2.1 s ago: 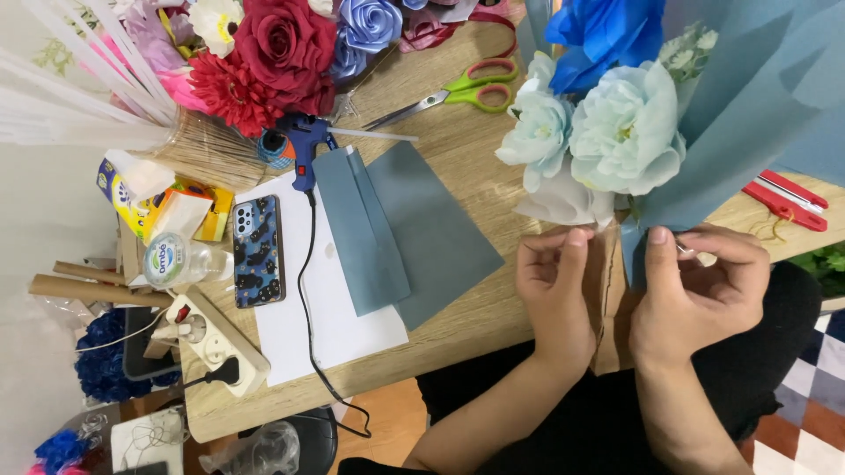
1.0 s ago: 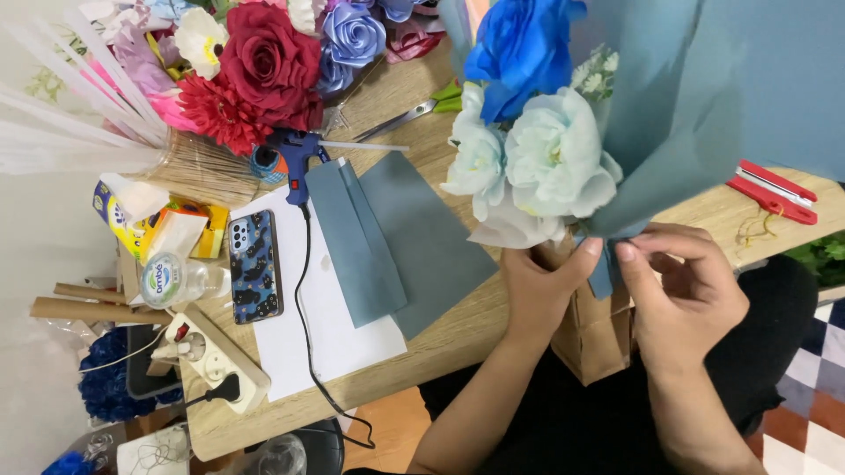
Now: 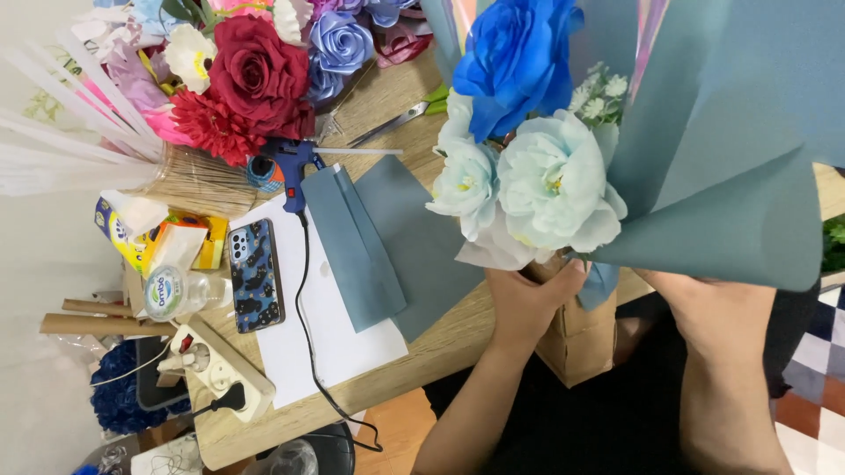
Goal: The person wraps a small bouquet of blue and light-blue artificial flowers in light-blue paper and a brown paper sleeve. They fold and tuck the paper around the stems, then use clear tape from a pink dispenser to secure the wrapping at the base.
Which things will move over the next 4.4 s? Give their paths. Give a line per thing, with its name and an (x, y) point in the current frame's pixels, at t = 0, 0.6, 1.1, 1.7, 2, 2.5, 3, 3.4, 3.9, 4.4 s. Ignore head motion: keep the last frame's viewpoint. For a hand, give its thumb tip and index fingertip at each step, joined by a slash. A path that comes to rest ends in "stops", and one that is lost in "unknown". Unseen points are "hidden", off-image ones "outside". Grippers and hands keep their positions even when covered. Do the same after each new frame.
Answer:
blue flower bouquet with brown sleeve: (544, 191) (557, 181) (583, 195) (563, 179) (613, 243) (635, 288) (675, 317) (661, 309) (574, 289) (566, 322)
folded blue paper cone: (720, 218) (712, 168) (779, 201) (767, 108) (839, 160) outside outside outside (693, 274) (567, 275)
strip of clear tape: hidden hidden hidden hidden hidden hidden hidden hidden (706, 361) (622, 423)
left hand: (590, 264)/(545, 204) (590, 251)/(565, 210) (603, 274)/(563, 196) (619, 268)/(562, 199) (608, 325)/(537, 260) (617, 385)/(584, 300) (613, 397)/(601, 321) (606, 388)/(604, 320) (554, 362)/(617, 330) (547, 378)/(639, 351)
right hand: (626, 240)/(674, 211) (635, 240)/(646, 233) (652, 235)/(661, 232) (675, 215)/(657, 216) (660, 279)/(667, 254) (776, 321)/(800, 306) outside outside (719, 371)/(720, 361) (638, 430)/(646, 419)

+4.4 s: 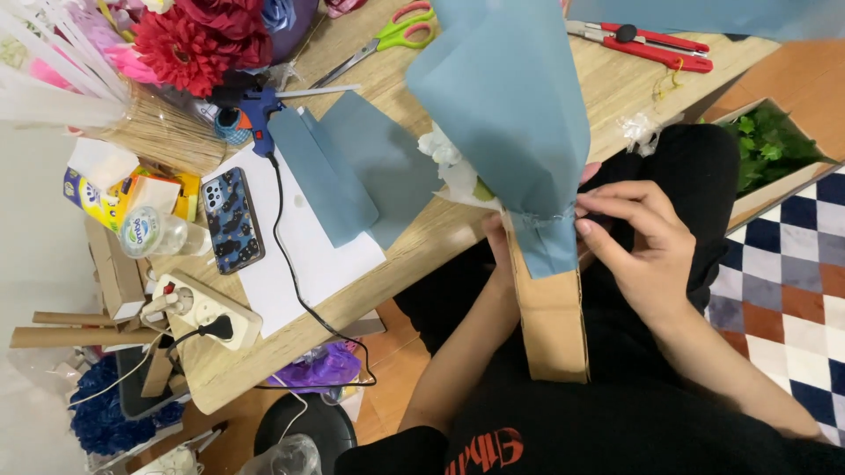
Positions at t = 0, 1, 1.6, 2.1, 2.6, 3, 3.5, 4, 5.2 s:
blue flower bouquet with brown sleeve: (515, 158) (529, 138) (497, 123) (519, 122) (534, 132) (506, 136) (526, 129) (501, 127) (511, 129)
folded blue paper cone: (508, 112) (617, 102) (582, 24) (657, 21) (672, 24) (632, 25) (677, 24) (603, 24) (625, 47)
strip of clear tape: (568, 214) (599, 208) (571, 212) (586, 214) (578, 204) (571, 195) (577, 235) (551, 276) hidden
left hand: (506, 211)/(580, 175) (516, 206)/(556, 197) (511, 193)/(479, 164) (517, 208)/(480, 161) (529, 210)/(493, 168) (523, 212)/(494, 177) (528, 213)/(502, 174) (512, 200)/(475, 169) (511, 200)/(494, 174)
right hand: (582, 217)/(585, 201) (615, 216)/(620, 221) (606, 230)/(617, 227) (578, 183)/(583, 168) (571, 188)/(573, 170) (581, 187)/(586, 175) (571, 216)/(576, 197) (541, 250)/(547, 248) (576, 193)/(573, 176)

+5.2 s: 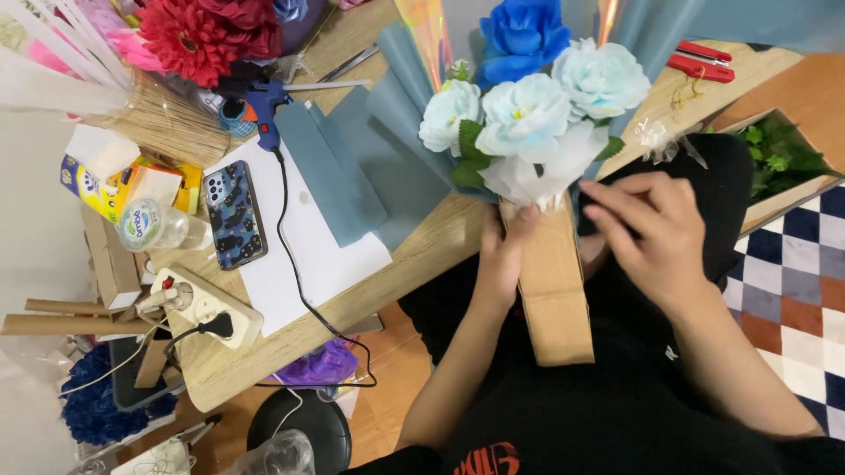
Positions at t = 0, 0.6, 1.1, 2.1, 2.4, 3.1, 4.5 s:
blue flower bouquet with brown sleeve: (531, 132) (543, 142) (570, 145) (561, 140) (557, 141) (535, 144) (512, 140)
folded blue paper cone: (656, 53) (694, 63) (744, 74) (724, 60) (736, 65) (715, 71) (642, 79)
strip of clear tape: hidden (575, 229) (597, 245) (588, 239) (588, 249) (596, 241) (573, 218)
left hand: (528, 207)/(509, 177) (536, 228)/(515, 190) (551, 236)/(522, 189) (542, 232)/(522, 191) (538, 234)/(519, 188) (526, 233)/(506, 188) (572, 234)/(515, 183)
right hand: (596, 201)/(593, 184) (585, 226)/(586, 212) (624, 216)/(605, 227) (598, 219)/(597, 225) (612, 226)/(606, 239) (611, 244)/(609, 245) (580, 220)/(584, 211)

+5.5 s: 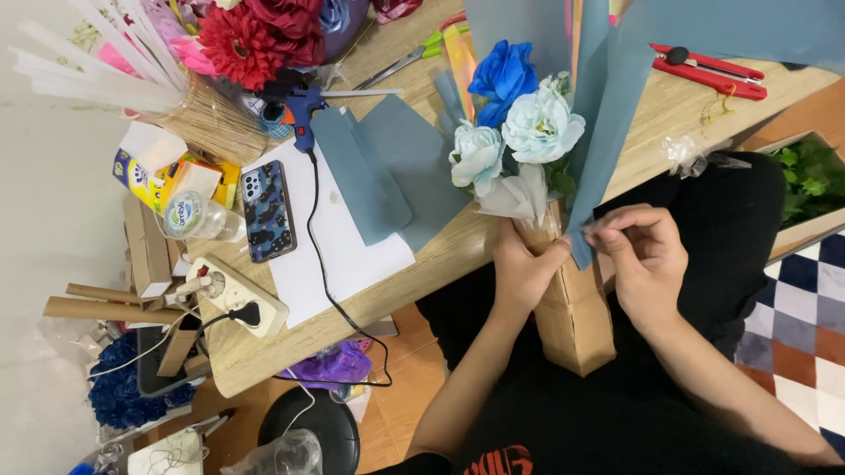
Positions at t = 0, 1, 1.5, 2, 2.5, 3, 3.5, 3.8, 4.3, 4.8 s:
blue flower bouquet with brown sleeve: (528, 158) (520, 160) (536, 159) (543, 159) (571, 163) (565, 155) (568, 162) (567, 160) (574, 165) (579, 176)
folded blue paper cone: (614, 112) (571, 123) (592, 131) (668, 92) (725, 76) (731, 79) (744, 72) (737, 77) (739, 98) (743, 100)
strip of clear tape: (585, 231) (755, 135) (680, 154) hidden hidden hidden hidden hidden hidden hidden
left hand: (570, 234)/(529, 199) (555, 238)/(528, 205) (568, 237)/(535, 196) (596, 234)/(527, 186) (599, 242)/(528, 184) (594, 242)/(516, 182) (591, 252)/(533, 194) (593, 254)/(538, 196) (594, 258)/(551, 205) (592, 252)/(578, 220)
right hand: (609, 224)/(615, 224) (762, 141)/(776, 149) (676, 161)/(681, 162) (595, 227)/(607, 206) (605, 220)/(614, 212) (608, 215)/(620, 204) (594, 226)/(603, 207) (602, 221)/(618, 211) (604, 220)/(616, 213) (601, 219)/(613, 219)

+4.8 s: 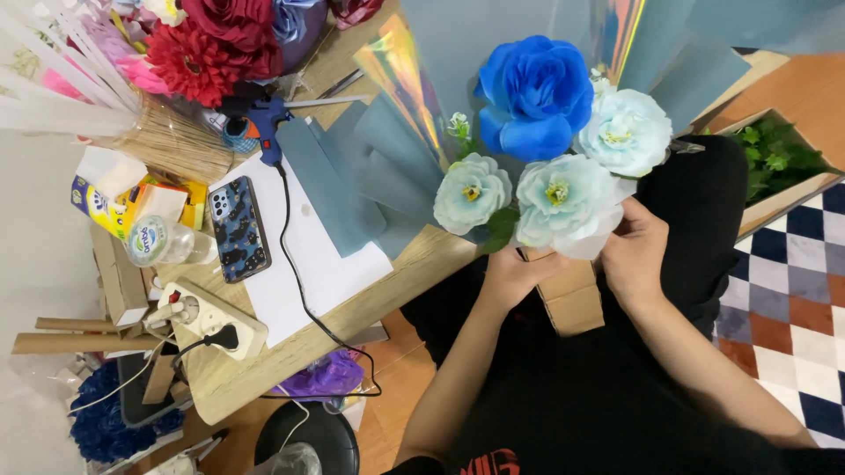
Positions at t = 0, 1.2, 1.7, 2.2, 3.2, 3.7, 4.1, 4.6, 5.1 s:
blue flower bouquet with brown sleeve: (548, 172) (546, 173) (544, 171) (565, 173) (579, 184) (590, 173) (576, 175) (581, 169) (555, 163)
folded blue paper cone: (700, 86) (675, 59) (661, 62) (712, 102) (733, 114) (737, 109) (724, 112) (727, 97) (696, 78)
left hand: (566, 246)/(551, 214) (560, 254)/(559, 209) (533, 248)/(542, 223) (523, 253)/(550, 224) (560, 243)/(562, 221) (544, 237)/(574, 236) (531, 255)/(573, 225) (534, 247)/(583, 234) (529, 232)/(567, 217)
right hand: (573, 213)/(585, 212) (578, 243)/(632, 186) (580, 243)/(594, 227) (727, 58)/(753, 57) unknown

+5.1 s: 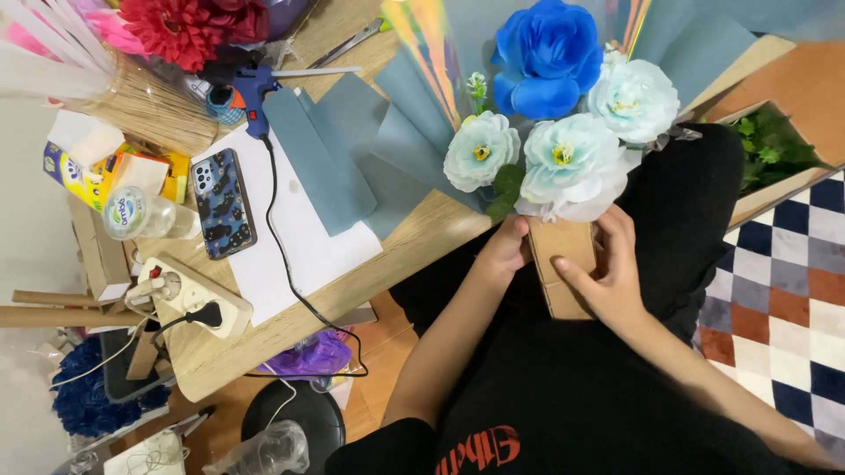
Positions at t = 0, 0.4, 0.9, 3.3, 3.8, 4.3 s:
blue flower bouquet with brown sleeve: (554, 145) (543, 144) (555, 141) (561, 157) (577, 152) (580, 140)
folded blue paper cone: (706, 59) (687, 61) (702, 57) hidden hidden (744, 76)
left hand: (524, 216)/(563, 202) (517, 220)/(559, 191) (526, 218)/(561, 186) (530, 229)/(576, 192) (540, 230)/(584, 191) (540, 227)/(583, 184)

